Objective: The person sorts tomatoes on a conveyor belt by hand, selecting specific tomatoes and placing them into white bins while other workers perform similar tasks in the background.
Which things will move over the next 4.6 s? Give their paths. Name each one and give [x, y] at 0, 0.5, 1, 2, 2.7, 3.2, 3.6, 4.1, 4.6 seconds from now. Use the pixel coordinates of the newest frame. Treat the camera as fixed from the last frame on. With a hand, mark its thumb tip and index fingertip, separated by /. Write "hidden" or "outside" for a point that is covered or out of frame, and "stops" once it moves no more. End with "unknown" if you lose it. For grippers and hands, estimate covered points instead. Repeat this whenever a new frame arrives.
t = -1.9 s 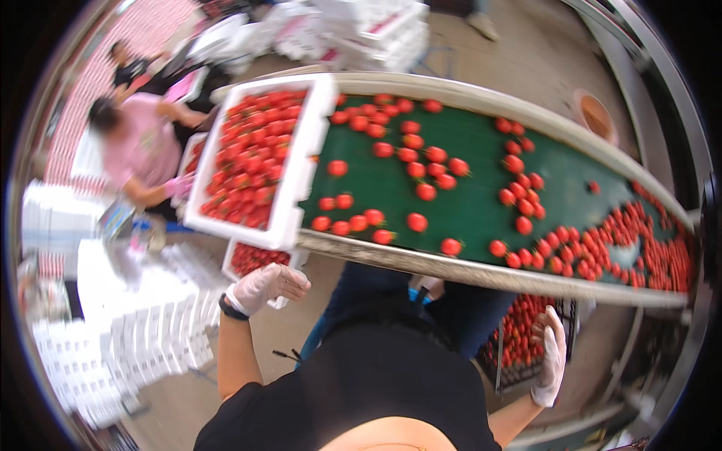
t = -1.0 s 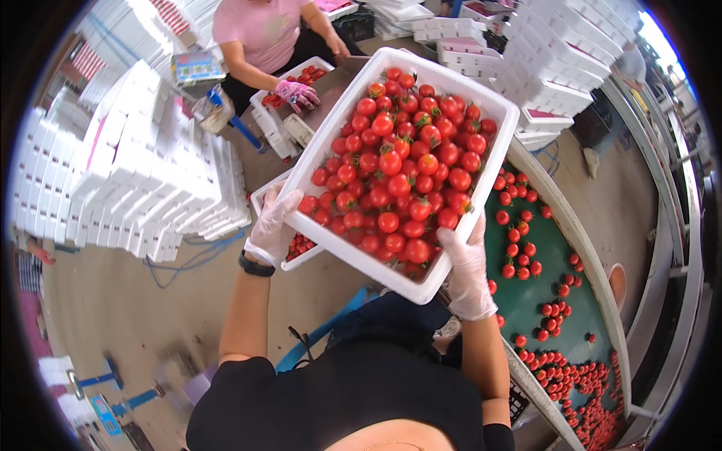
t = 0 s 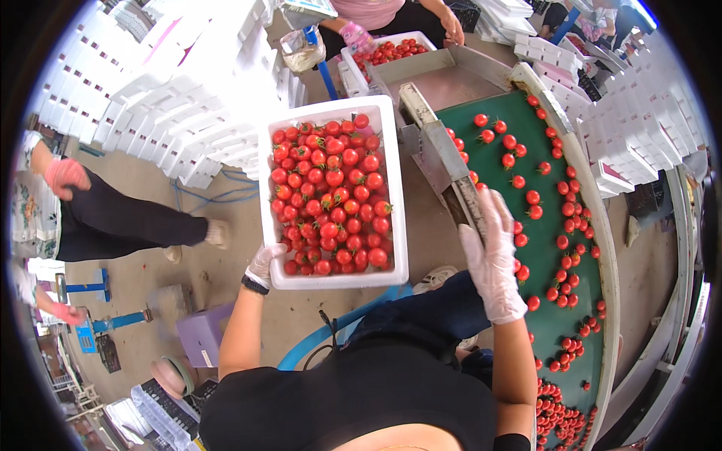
white foam box full of tomatoes: [333, 194] [347, 223] [351, 219] [247, 246] hidden hidden hidden hidden hidden
white foam box with pink liner: [164, 39] hidden hidden hidden [202, 55] outside [607, 221] [584, 172] [593, 192]
single red tomato: hidden hidden hidden hidden hidden hidden hidden [563, 204] [548, 443]
left hand: [283, 249]/[292, 223] [303, 265]/[309, 243] [310, 285]/[331, 297] [341, 282]/[354, 278] [208, 36]/[202, 28] [262, 63]/[260, 33] [545, 239]/[541, 222] [493, 233]/[485, 206] [522, 239]/[525, 220]
right hand: [461, 233]/[481, 195] [481, 250]/[496, 216] [482, 262]/[498, 230] [495, 282]/[511, 256] [546, 385]/[567, 378] [549, 411]/[564, 409] [552, 413]/[564, 408] [547, 218]/[551, 212] [547, 445]/[547, 439]

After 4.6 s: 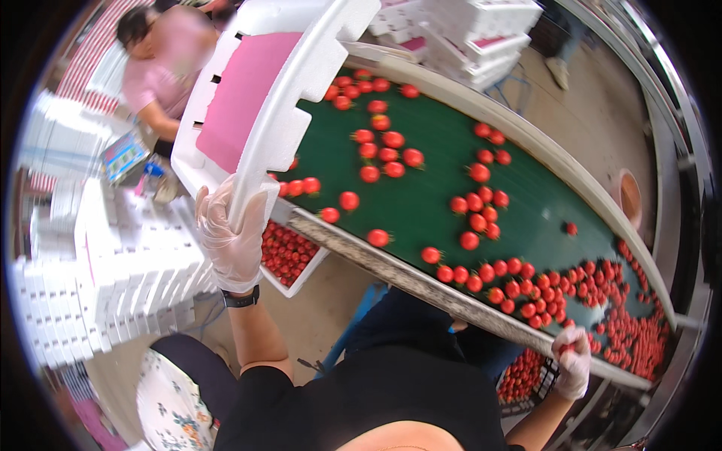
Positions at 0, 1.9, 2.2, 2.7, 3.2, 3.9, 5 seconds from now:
white foam box with pink liner: [259, 99] [488, 188] stops
single red tomato: hidden [560, 249] [579, 289] hidden hidden hidden hidden
handful of red tomatoes: hidden hidden hidden hidden hidden [553, 261] [436, 160]
left hand: [256, 202]/[238, 190] [478, 282]/[460, 224] [471, 279]/[457, 220] [470, 277]/[458, 217] [489, 298]/[492, 228] [556, 300]/[560, 244] [495, 233]/[461, 176]
right hand: [563, 354]/[565, 341] [557, 270]/[552, 254] [573, 297]/[576, 275] [602, 394]/[603, 380] [581, 325]/[588, 301] [574, 278]/[569, 258] [610, 233]/[590, 185]

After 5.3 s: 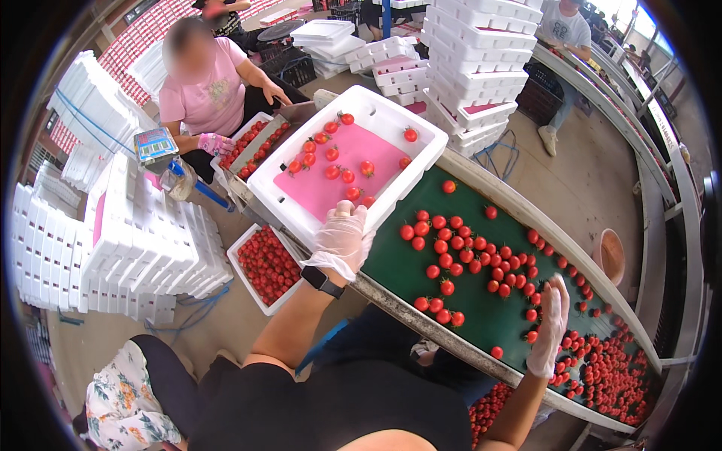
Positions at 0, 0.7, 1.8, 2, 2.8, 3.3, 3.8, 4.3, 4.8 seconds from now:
handful of red tomatoes: hidden hidden [513, 249] [515, 242] [463, 220] [359, 169] hidden hidden hidden
handful of red tomatoes: hidden hidden hidden hidden hidden hidden [482, 306] [482, 306] [497, 304]
left hand: [370, 237]/[362, 208] [443, 262]/[431, 231] [496, 213]/[503, 215] [505, 216]/[514, 217] [425, 190]/[448, 177] [287, 176]/[303, 156] [452, 306]/[445, 262] [472, 332]/[463, 266] [499, 320]/[500, 268]
right hand: [558, 295]/[557, 277] [563, 343]/[576, 336] [549, 251]/[541, 241] [544, 242]/[534, 229] [523, 218]/[498, 190] [478, 158]/[449, 141] [578, 345]/[584, 342] [535, 348]/[541, 332] [522, 309]/[519, 295]

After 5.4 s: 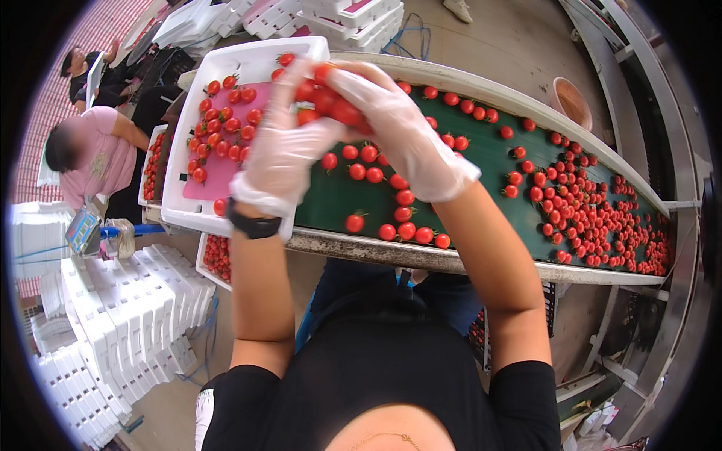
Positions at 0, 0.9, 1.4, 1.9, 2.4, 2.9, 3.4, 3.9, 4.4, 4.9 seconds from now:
handful of red tomatoes: hidden hidden hidden [510, 126] [516, 134] [495, 119] [262, 118] [238, 130] hidden hidden
left hand: [338, 125]/[316, 65] [384, 170]/[357, 133] [422, 106]/[416, 99] [468, 80]/[479, 84] [526, 111]/[530, 117] [467, 80]/[472, 77] [193, 120]/[207, 101] [170, 196]/[167, 174] [439, 204]/[408, 162] [434, 237]/[397, 164]
right hand: [343, 78]/[329, 76] [494, 209]/[499, 179] [597, 217]/[598, 214] [564, 129]/[552, 122] [564, 134]/[551, 124] [546, 112]/[522, 86] [322, 37]/[310, 33] [299, 250]/[270, 218] [586, 213]/[597, 208] [575, 224]/[571, 212]

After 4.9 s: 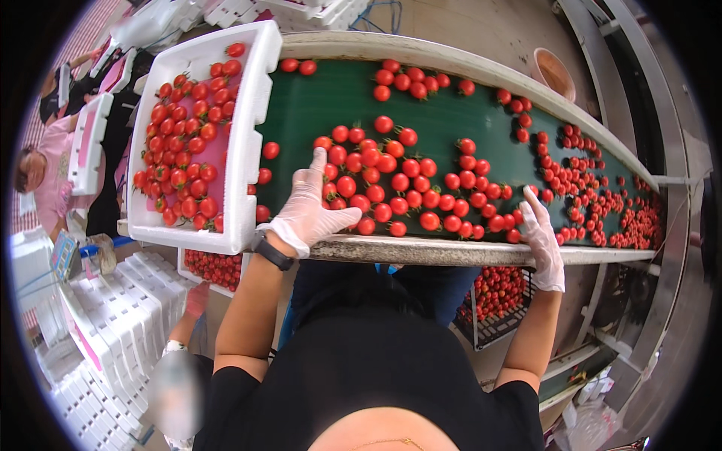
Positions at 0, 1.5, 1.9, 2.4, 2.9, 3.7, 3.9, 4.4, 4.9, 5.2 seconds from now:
handful of red tomatoes: hidden [422, 138] [204, 101] [192, 139] hidden hidden hidden hidden hidden hidden
handful of red tomatoes: hidden hidden hidden [395, 238] [395, 238] [453, 203] [467, 189] [263, 78] [189, 130] hidden
left hand: [356, 218]/[319, 149] [448, 153]/[430, 105] [206, 95]/[179, 67] [353, 218]/[345, 171] [371, 211]/[329, 175] [451, 228]/[434, 155] [476, 208]/[451, 141] [357, 130]/[258, 41] [195, 110]/[166, 102] [431, 165]/[457, 116]
right hand: [528, 204]/[527, 190] [445, 142]/[434, 128] [226, 62]/[226, 49] [515, 144]/[511, 127] [551, 216]/[562, 202] [431, 205]/[436, 163] [439, 188]/[441, 151] [291, 89]/[293, 32] [247, 92]/[249, 49] [445, 178]/[414, 107]

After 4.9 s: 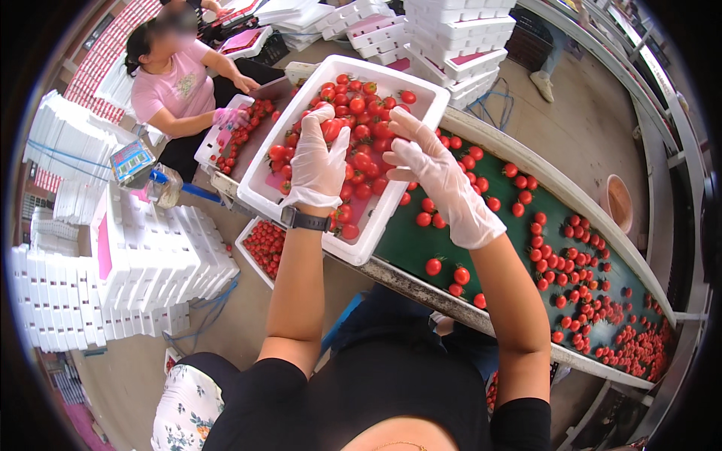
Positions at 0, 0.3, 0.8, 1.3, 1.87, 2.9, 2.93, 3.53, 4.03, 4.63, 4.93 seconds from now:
left hand: [346, 131]/[332, 115] [476, 223]/[497, 197] [454, 217]/[436, 174] [470, 177]/[458, 166] [487, 147]/[490, 149] [537, 183]/[538, 173] [536, 185]/[538, 174] [527, 172]/[526, 171] [527, 175]/[527, 173] [529, 185]/[531, 183] [527, 185]/[531, 182]
right hand: [397, 143]/[397, 114] [482, 225]/[477, 187] [554, 412]/[555, 410] [608, 319]/[607, 311] [605, 235]/[599, 228] [552, 200]/[549, 187] [550, 201]/[547, 188] [599, 334]/[598, 318] [602, 377]/[605, 359] [555, 203]/[551, 191] [542, 198]/[538, 186]

